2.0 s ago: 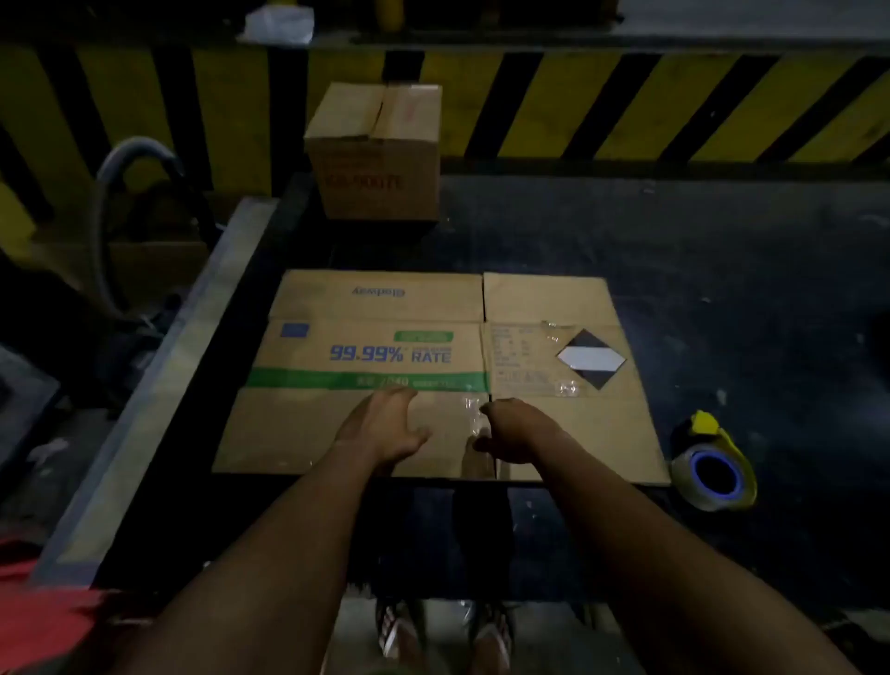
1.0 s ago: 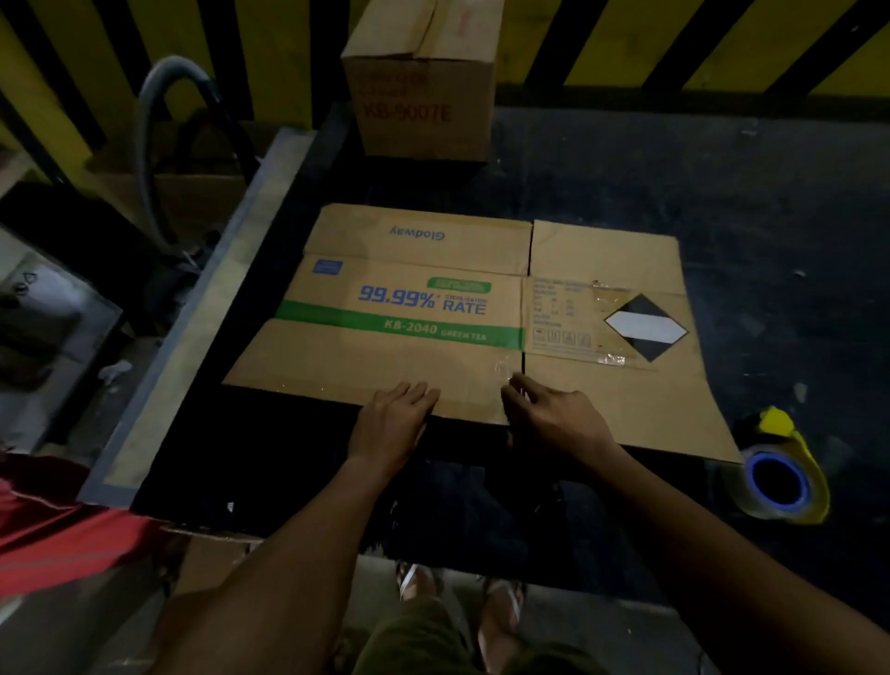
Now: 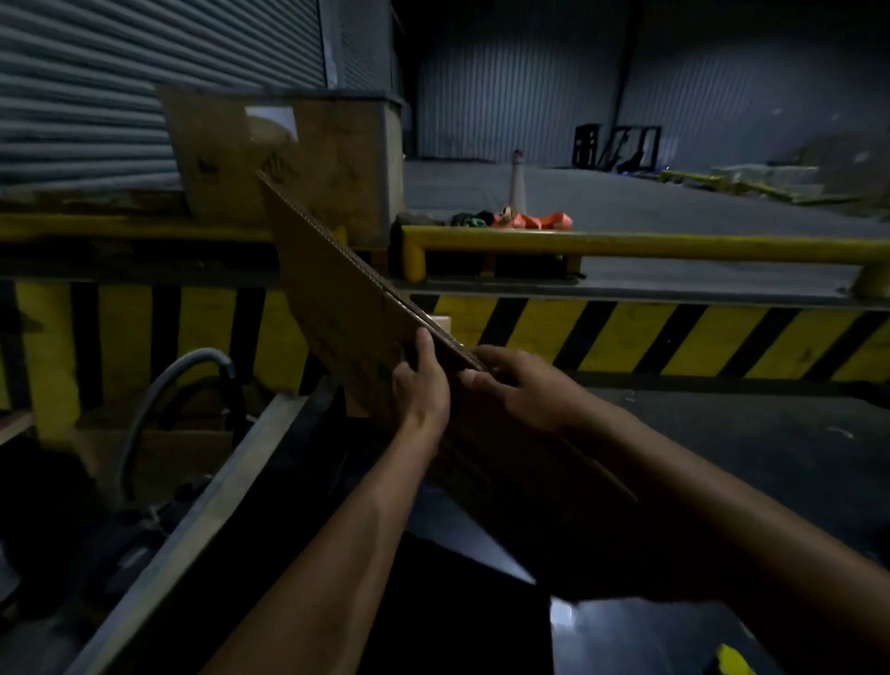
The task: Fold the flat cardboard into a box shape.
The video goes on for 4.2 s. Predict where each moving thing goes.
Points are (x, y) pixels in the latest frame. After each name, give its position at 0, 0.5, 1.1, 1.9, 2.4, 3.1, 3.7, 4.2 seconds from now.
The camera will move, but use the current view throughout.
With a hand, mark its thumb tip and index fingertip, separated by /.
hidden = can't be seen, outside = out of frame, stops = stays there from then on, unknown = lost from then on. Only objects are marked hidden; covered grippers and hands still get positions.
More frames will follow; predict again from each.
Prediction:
large cardboard box with green stripe: (466, 431) (456, 446) (449, 454) (466, 464) (481, 447) (476, 452) (473, 459) (440, 475)
left hand: (422, 327)/(420, 356) (417, 330)/(416, 336) (414, 355)/(416, 361) (452, 382)/(409, 345) (416, 385)/(393, 357) (405, 388)/(401, 343) (358, 381)/(354, 341) (343, 398)/(340, 341)
right hand: (467, 370)/(456, 354) (444, 354)/(425, 382) (446, 371)/(430, 372) (460, 391)/(447, 350) (514, 375)/(494, 346) (551, 391)/(538, 333) (581, 411)/(562, 370) (555, 404)/(545, 344)

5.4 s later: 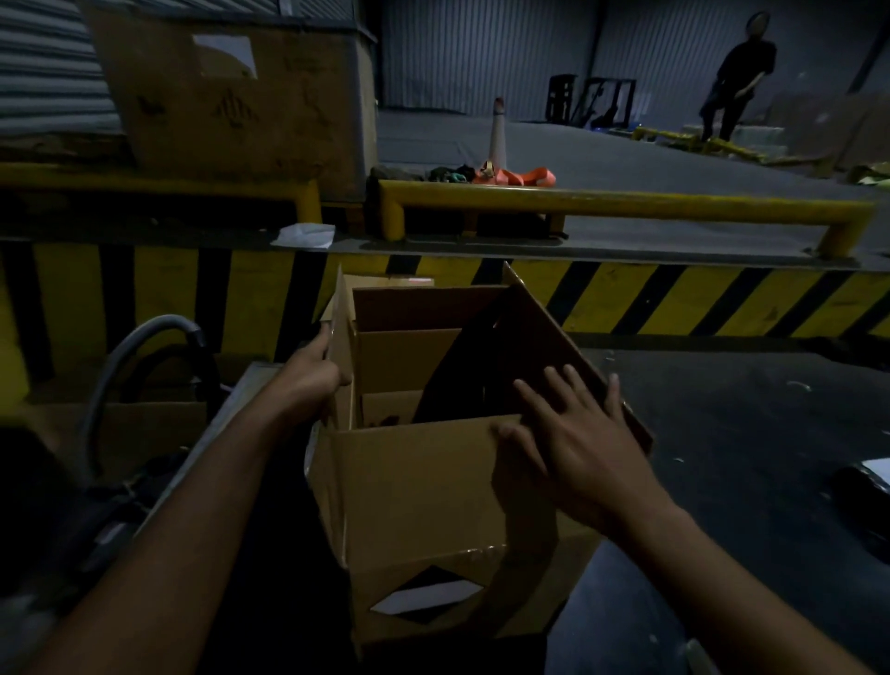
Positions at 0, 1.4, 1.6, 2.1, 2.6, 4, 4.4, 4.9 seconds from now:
large cardboard box with green stripe: (459, 473) (446, 449) (447, 444) (438, 443) (455, 451) (461, 457) (465, 439) (437, 443)
left hand: (348, 367)/(337, 309) (359, 365)/(360, 301) (353, 359)/(346, 299) (362, 361)/(346, 304) (372, 360)/(362, 310) (424, 358)/(403, 343) (413, 348)/(388, 324) (345, 373)/(322, 358)
right hand: (508, 424)/(518, 369) (430, 324)/(443, 277) (421, 313)/(431, 306) (417, 370)/(429, 347) (519, 351)/(534, 316) (453, 501)/(563, 482) (515, 481)/(590, 469) (555, 434)/(569, 404)

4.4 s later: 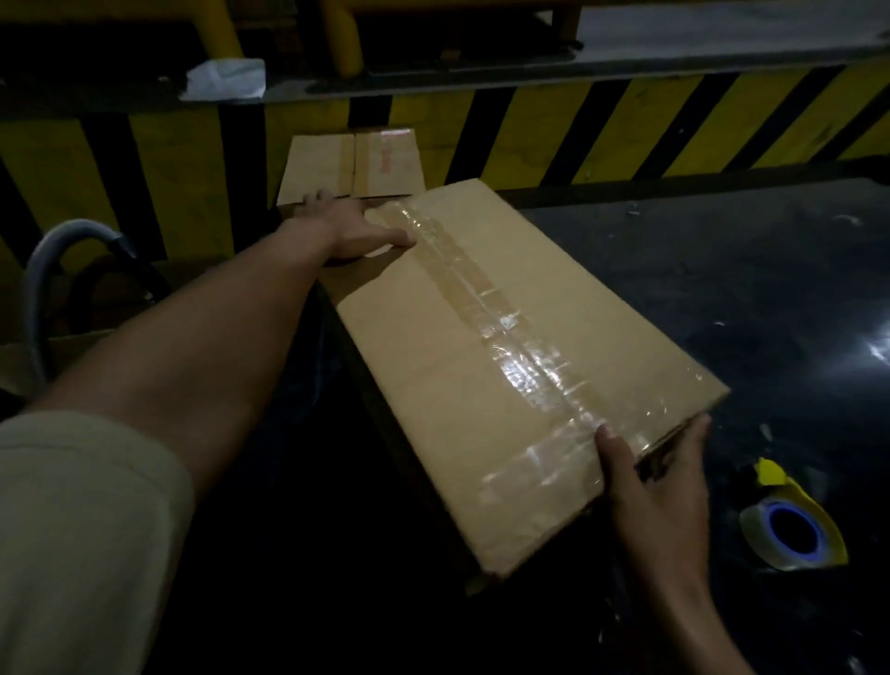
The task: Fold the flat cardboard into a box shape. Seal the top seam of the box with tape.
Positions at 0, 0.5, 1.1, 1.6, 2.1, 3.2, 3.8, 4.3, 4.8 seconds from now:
large cardboard box with green stripe: (508, 355) (470, 364) (502, 397) (490, 406) (497, 405) stops
yellow and blue tape dispenser: (793, 520) (793, 520) (793, 520) (793, 520) (835, 539) (791, 522) outside (500, 297) (360, 330)
left hand: (417, 237)/(372, 204) (328, 288)/(290, 266) (331, 380)/(280, 353) (526, 331)/(481, 283) (694, 363)/(654, 311) (699, 363)/(652, 311) (573, 344)/(554, 306) (339, 366)/(315, 331) (283, 354)/(279, 320)
right hand: (602, 420)/(703, 390) (639, 340)/(653, 295) (666, 306)/(651, 279) (670, 314)/(656, 284) (763, 478)/(770, 457) (776, 501)/(782, 476) (853, 310)/(852, 260) (470, 269)/(476, 203) (357, 322)/(364, 250)

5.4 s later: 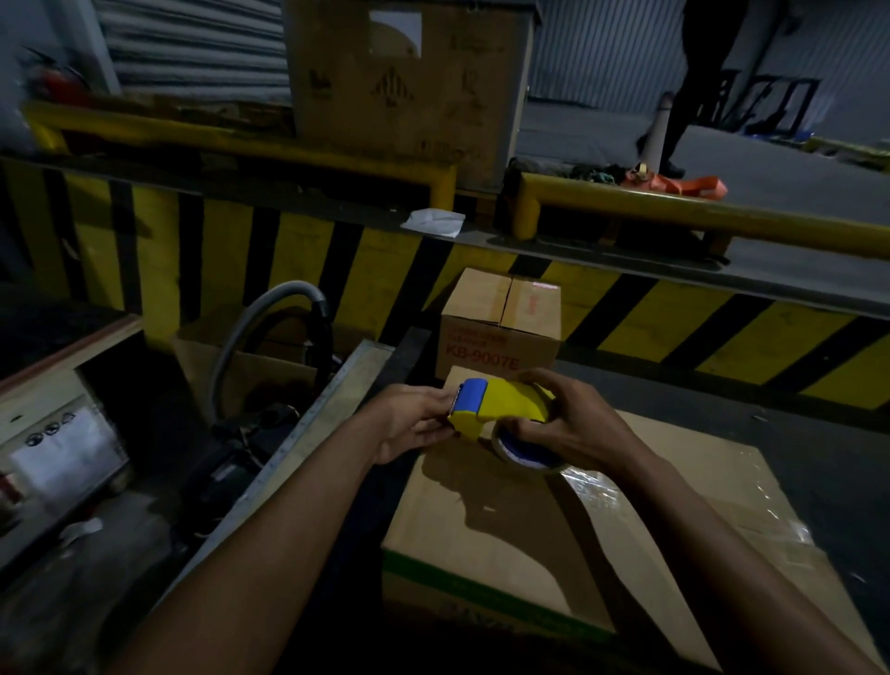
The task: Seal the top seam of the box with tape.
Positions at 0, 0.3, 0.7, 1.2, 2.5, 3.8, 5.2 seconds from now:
yellow and blue tape dispenser: (509, 420) (509, 417) (510, 414) (518, 426) (561, 444) (545, 448) (542, 448)
left hand: (453, 403)/(460, 399) (451, 409)/(456, 401) (446, 396)/(449, 385) (418, 402)/(413, 393) (424, 411)/(403, 382) (423, 423)/(392, 400) (473, 459)/(466, 415)
right hand: (504, 420)/(511, 372) (506, 420)/(512, 367) (503, 413)/(502, 360) (512, 422)/(505, 370) (554, 441)/(543, 391) (537, 439)/(527, 392) (532, 441)/(514, 397)

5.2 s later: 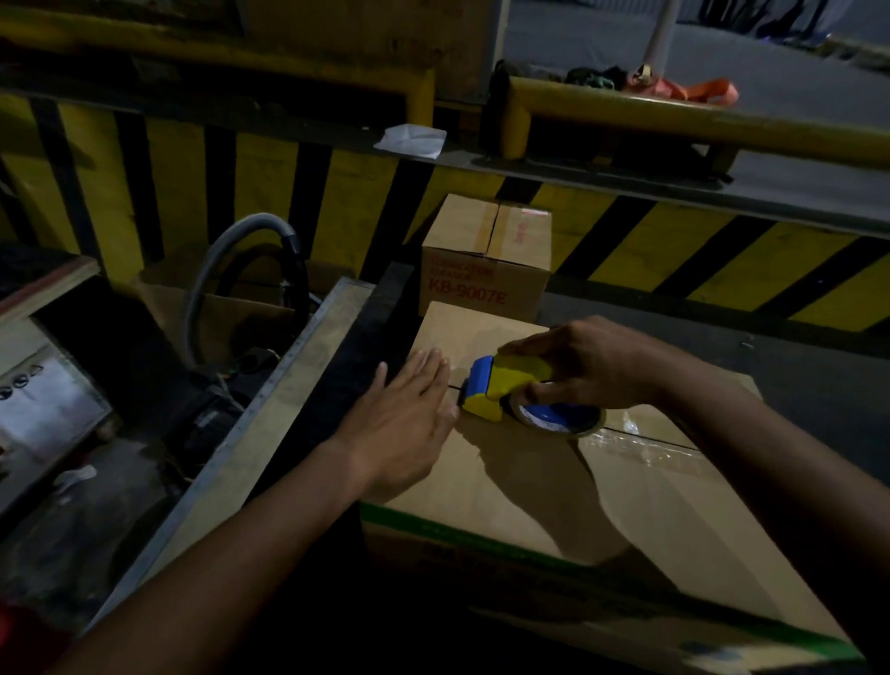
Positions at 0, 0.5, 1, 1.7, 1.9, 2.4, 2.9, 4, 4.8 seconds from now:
yellow and blue tape dispenser: (528, 394) (534, 393) (580, 407) (662, 424) (661, 426) (722, 428) (716, 441) (775, 455) (838, 468)
left hand: (454, 403)/(447, 356) (452, 406)/(454, 361) (462, 411)/(467, 362) (500, 419)/(490, 370) (536, 417)/(528, 372) (563, 423)/(554, 378) (617, 447)/(595, 400) (668, 456)/(645, 408) (734, 479)/(709, 423)
right hand: (518, 383)/(499, 335) (531, 387)/(502, 334) (567, 391)/(545, 348) (662, 411)/(630, 369) (649, 409)/(617, 364) (719, 415)/(676, 362) (703, 420)/(667, 374) (761, 438)/(719, 386) (830, 453)/(777, 399)

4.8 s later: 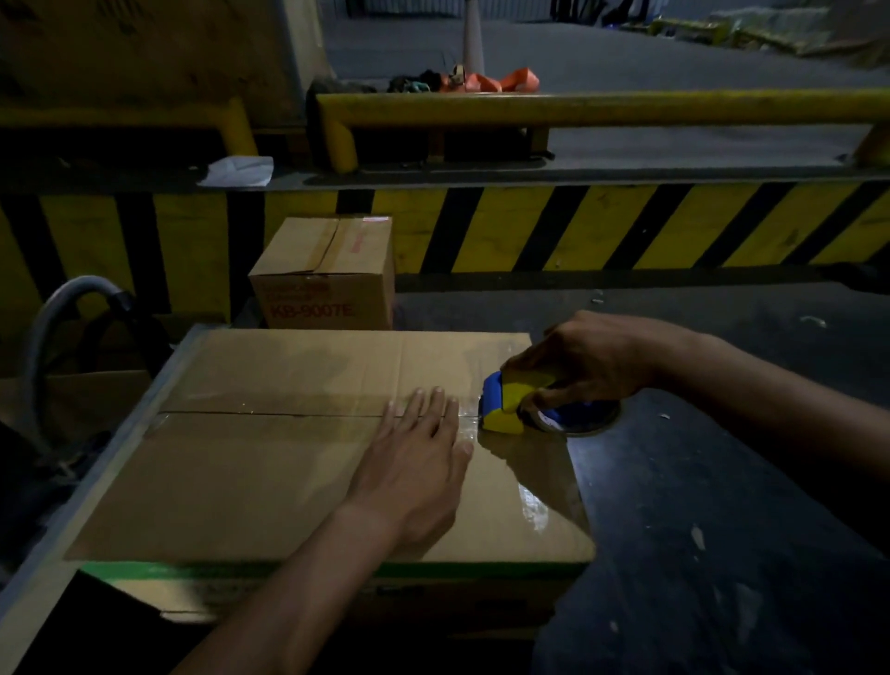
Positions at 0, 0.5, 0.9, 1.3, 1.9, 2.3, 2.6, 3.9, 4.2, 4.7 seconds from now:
yellow and blue tape dispenser: (545, 402) (589, 398) (601, 406) (626, 404) (633, 411) (636, 424) (628, 419) (629, 424) (627, 419) (617, 458)
left hand: (468, 437)/(457, 389) (468, 437)/(459, 389) (522, 433)/(512, 386) (516, 433)/(508, 387) (543, 429)/(538, 384) stops
right hand: (527, 391)/(499, 352) (578, 389)/(551, 351) (595, 399)/(565, 359) (616, 392)/(589, 348) (635, 400)/(601, 355) (635, 414)/(601, 371) (619, 407)/(590, 375) (615, 412)/(587, 385) (610, 410)/(580, 384) (596, 444)/(576, 415)

